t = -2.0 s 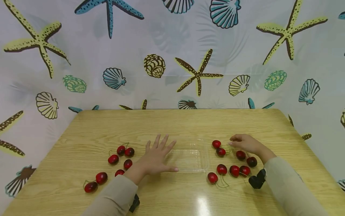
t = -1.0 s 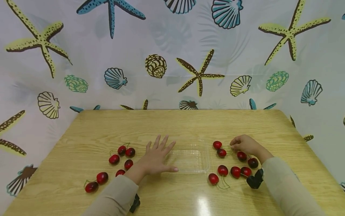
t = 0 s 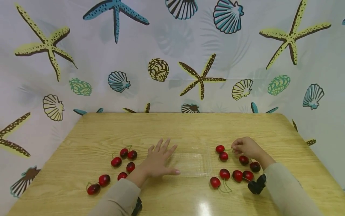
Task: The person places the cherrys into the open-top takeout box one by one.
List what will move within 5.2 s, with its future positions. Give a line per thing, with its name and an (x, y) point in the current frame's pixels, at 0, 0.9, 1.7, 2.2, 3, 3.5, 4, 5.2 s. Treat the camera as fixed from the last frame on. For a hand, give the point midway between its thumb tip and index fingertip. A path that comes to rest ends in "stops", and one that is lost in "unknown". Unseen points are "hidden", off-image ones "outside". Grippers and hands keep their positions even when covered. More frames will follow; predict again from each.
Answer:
pair of red cherries: (222, 153) (220, 149) (213, 149) (207, 151) (198, 158) (194, 161) (191, 163) (188, 166)
right hand: (218, 143) (217, 138) (211, 138) (205, 140) (196, 145) (191, 147) (187, 149) (183, 154)

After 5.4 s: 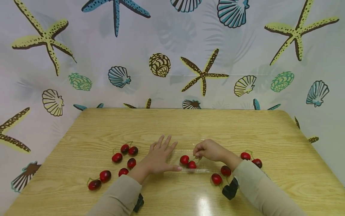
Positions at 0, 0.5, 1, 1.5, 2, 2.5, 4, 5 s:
right hand: (184, 151) (183, 151) (182, 150) (182, 146) (187, 145) (197, 145) (221, 163) (221, 177)

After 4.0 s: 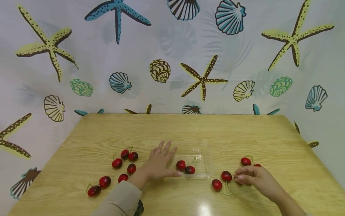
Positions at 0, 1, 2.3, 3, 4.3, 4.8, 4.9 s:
pair of red cherries: (222, 181) (222, 181) (222, 181) (221, 181) (225, 176) (226, 171) (225, 169)
right hand: (221, 167) (222, 182) (216, 184) (216, 184) (220, 178) (221, 174) (221, 172)

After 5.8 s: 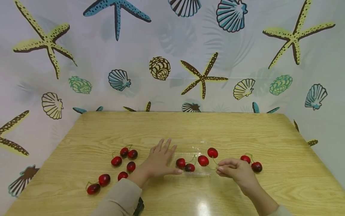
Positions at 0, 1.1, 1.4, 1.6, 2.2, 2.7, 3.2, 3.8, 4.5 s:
pair of red cherries: (208, 157) (194, 149) (192, 150) (190, 151) (188, 154) stops
right hand: (205, 160) (191, 151) (187, 149) (185, 149) (182, 149) (183, 153) (185, 152) (193, 150) (212, 146)

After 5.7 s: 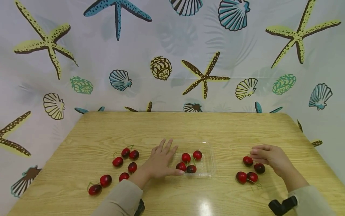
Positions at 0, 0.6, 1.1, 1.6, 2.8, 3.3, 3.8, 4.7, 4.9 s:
pair of red cherries: (254, 164) (254, 164) (254, 164) (253, 165) (253, 164) (247, 158) (239, 156) (220, 156) (215, 157)
right hand: (235, 145) (240, 144) (239, 148) (237, 150) (237, 145) (233, 140) (226, 138) (208, 137) (203, 137)

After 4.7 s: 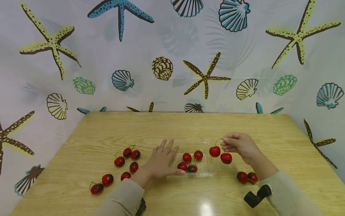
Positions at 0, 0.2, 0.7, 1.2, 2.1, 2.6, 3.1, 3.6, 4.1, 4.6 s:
pair of red cherries: (220, 155) (215, 155) (206, 157) (202, 158) (199, 159) stops
right hand: (209, 136) (204, 136) (196, 138) (192, 141) (192, 144) (192, 144) (196, 141) (205, 142) (214, 147) (223, 151)

